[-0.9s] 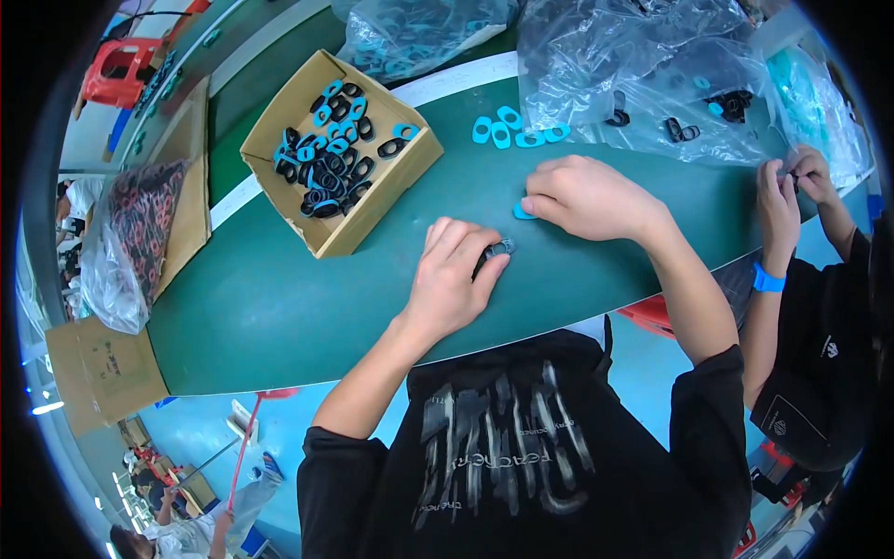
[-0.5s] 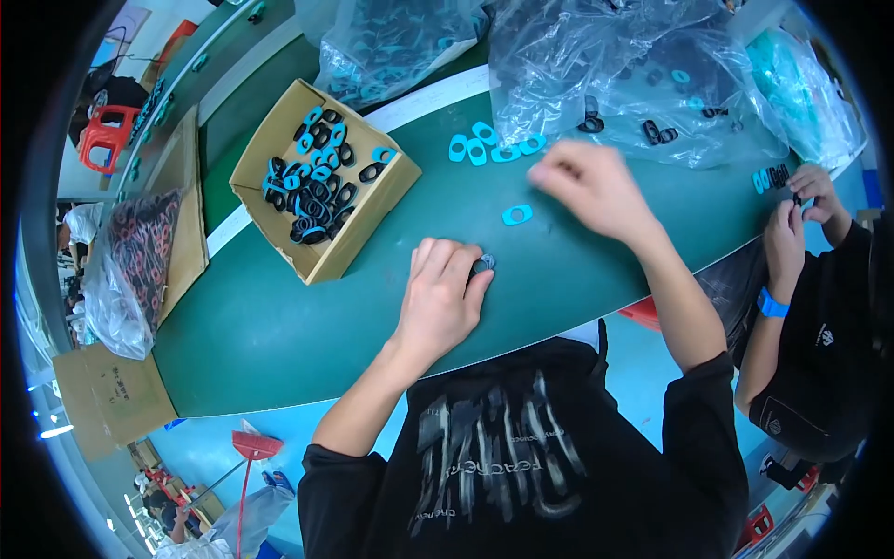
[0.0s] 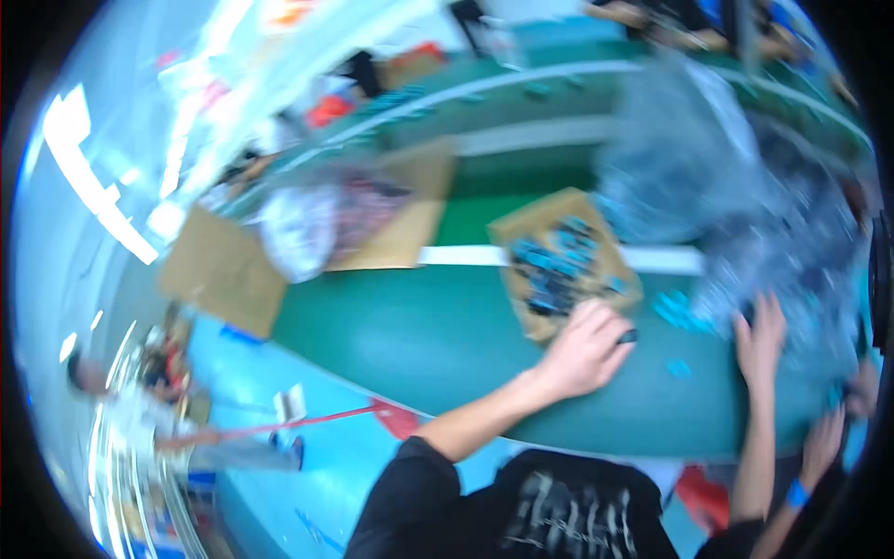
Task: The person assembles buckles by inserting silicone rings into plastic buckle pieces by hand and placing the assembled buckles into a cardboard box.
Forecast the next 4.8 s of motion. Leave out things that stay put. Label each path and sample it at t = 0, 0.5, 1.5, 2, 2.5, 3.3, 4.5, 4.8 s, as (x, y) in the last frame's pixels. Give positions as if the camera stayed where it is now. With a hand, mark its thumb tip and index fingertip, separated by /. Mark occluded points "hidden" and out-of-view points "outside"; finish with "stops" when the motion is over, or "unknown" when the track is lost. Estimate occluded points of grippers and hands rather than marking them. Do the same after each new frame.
small black plastic buckle: (627, 335) hidden hidden hidden hidden (657, 353) (560, 380) (566, 391)
blue oval silicone ring: (679, 368) (679, 368) hidden hidden hidden hidden (617, 381) (615, 390)
bunch of black buckle pieces: (747, 312) hidden hidden hidden hidden (691, 370) stops
left hand: (621, 345)/(621, 330) (675, 350)/(676, 342) (675, 337)/(666, 335) (676, 334)/(662, 332) (681, 353)/(678, 344) (639, 365)/(657, 340) (556, 396)/(559, 374) (565, 400)/(563, 383)
right hand: (745, 317)/(762, 295) (741, 283)/(760, 264) unknown

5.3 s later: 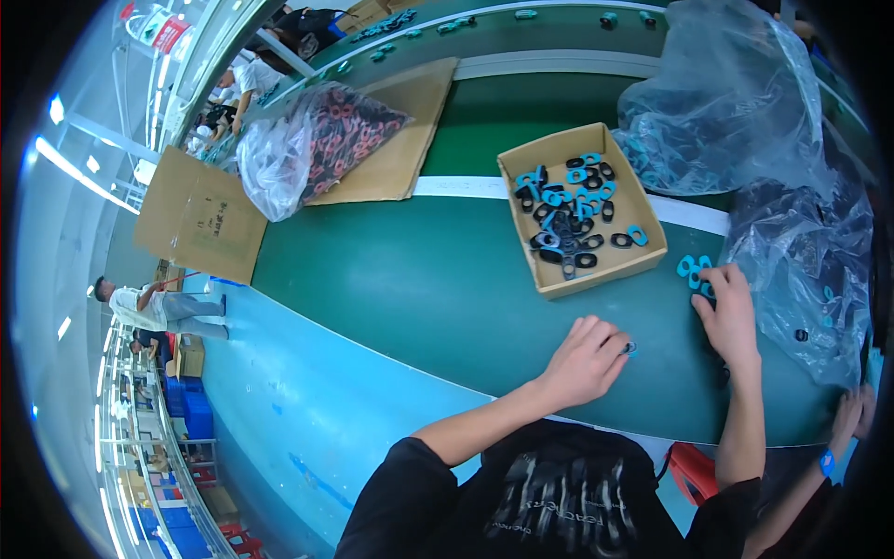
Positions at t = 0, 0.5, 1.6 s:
small black plastic buckle: (627, 347) (630, 351) (590, 349)
blue oval silicone ring: (694, 278) (689, 286) (632, 352)
left hand: (620, 358)/(625, 340) (620, 362)/(626, 344) (582, 362)/(593, 343)
right hand: (700, 299)/(704, 278) (688, 304)/(692, 290) (664, 365)/(670, 338)

